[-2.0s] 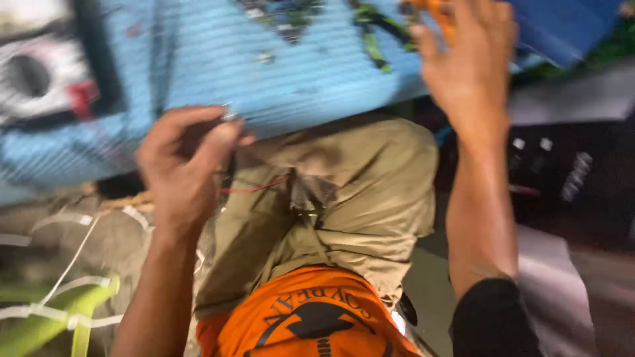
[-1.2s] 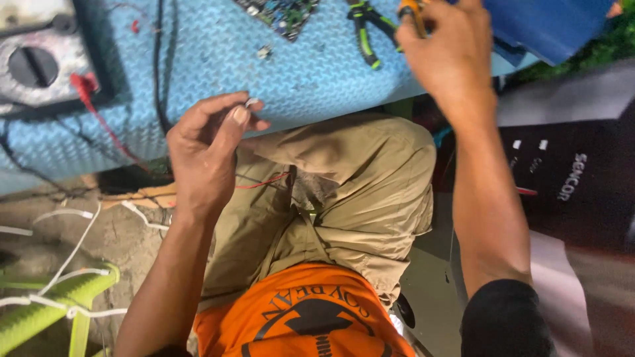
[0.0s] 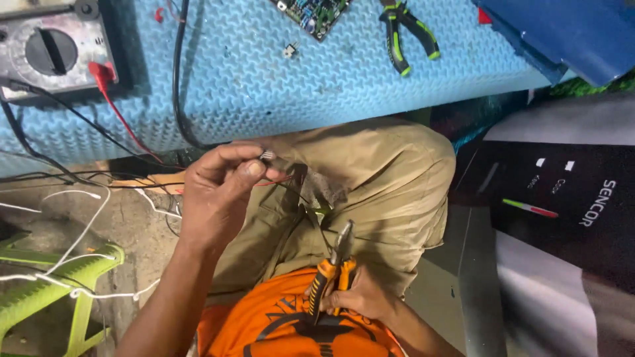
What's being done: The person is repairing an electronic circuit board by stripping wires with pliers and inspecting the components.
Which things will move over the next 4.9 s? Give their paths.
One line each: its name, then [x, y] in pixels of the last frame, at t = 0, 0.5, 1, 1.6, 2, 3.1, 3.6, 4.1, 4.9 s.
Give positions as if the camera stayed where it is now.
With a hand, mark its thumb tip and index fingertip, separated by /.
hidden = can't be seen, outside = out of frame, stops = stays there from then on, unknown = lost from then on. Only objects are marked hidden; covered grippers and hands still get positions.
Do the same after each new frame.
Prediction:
orange-handled pliers: [333, 270] [343, 282] [339, 271] [343, 261] [342, 262] [336, 269] stops
small metal-pinned component: [267, 156] [283, 166] [307, 203] [310, 224] [314, 230] [311, 241] [308, 245] stops
left hand: [260, 171]/[258, 159] [276, 178]/[273, 166] [297, 208]/[303, 199] [301, 227]/[304, 218] [304, 233]/[309, 225] [296, 242]/[307, 237] [293, 246]/[304, 241] stops
right hand: [319, 305]/[316, 300] [328, 304]/[327, 313] [340, 295]/[335, 293] [343, 292]/[341, 289] [345, 292]/[344, 292] [336, 295]/[339, 302] [331, 297]/[342, 307] [328, 297]/[328, 299] [331, 296]/[340, 304]

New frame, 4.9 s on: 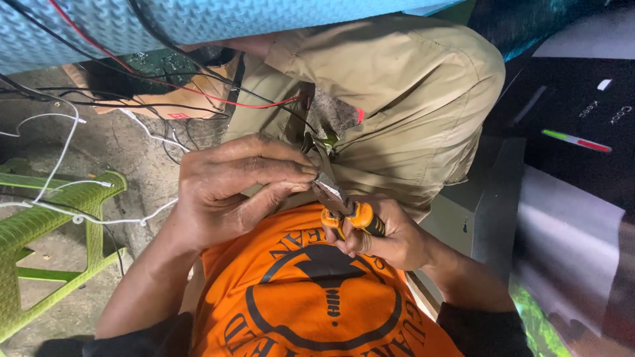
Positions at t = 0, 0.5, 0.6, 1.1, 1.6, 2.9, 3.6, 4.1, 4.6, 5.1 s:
orange-handled pliers: [346, 211] [345, 209] [345, 209] [349, 208] [343, 208] [350, 200] [348, 200] [347, 179] [340, 191] [346, 188]
small metal-pinned component: [315, 181] hidden hidden hidden hidden [312, 165] [304, 148] [298, 136] hidden hidden
left hand: [295, 181]/[310, 178] [296, 179]/[309, 174] [295, 179]/[309, 176] [299, 178]/[312, 170] [291, 180]/[305, 177] [300, 176]/[305, 165] [282, 178]/[305, 163] [281, 149]/[290, 145] [314, 170]/[319, 168] [325, 168]/[330, 169]
right hand: [344, 239]/[352, 247] [339, 236]/[351, 244] [339, 236]/[351, 245] [345, 234]/[355, 245] [339, 235]/[352, 242] [342, 229]/[348, 235] [344, 227]/[355, 235] [346, 218]/[350, 220] [334, 220]/[333, 223] [344, 217]/[344, 216]

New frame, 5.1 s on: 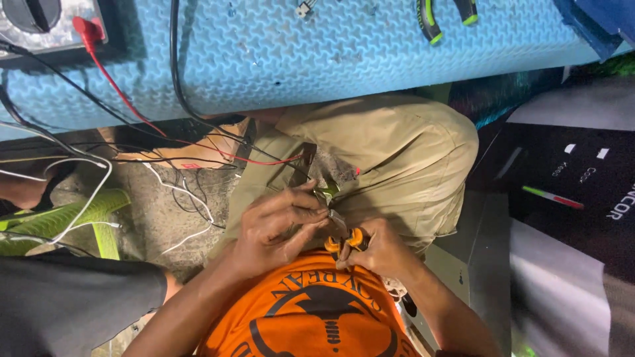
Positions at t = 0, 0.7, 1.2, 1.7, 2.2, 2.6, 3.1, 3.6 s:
orange-handled pliers: [343, 237] [420, 147] [448, 77] outside stops
small metal-pinned component: hidden [280, 166] [273, 136] [278, 116] [366, 74] outside outside outside
left hand: [323, 221]/[327, 221] [276, 178]/[266, 169] [269, 148]/[266, 136] [273, 122]/[283, 118] [351, 82]/[368, 66] outside outside outside
right hand: [341, 265]/[340, 264] [405, 174]/[413, 152] unknown

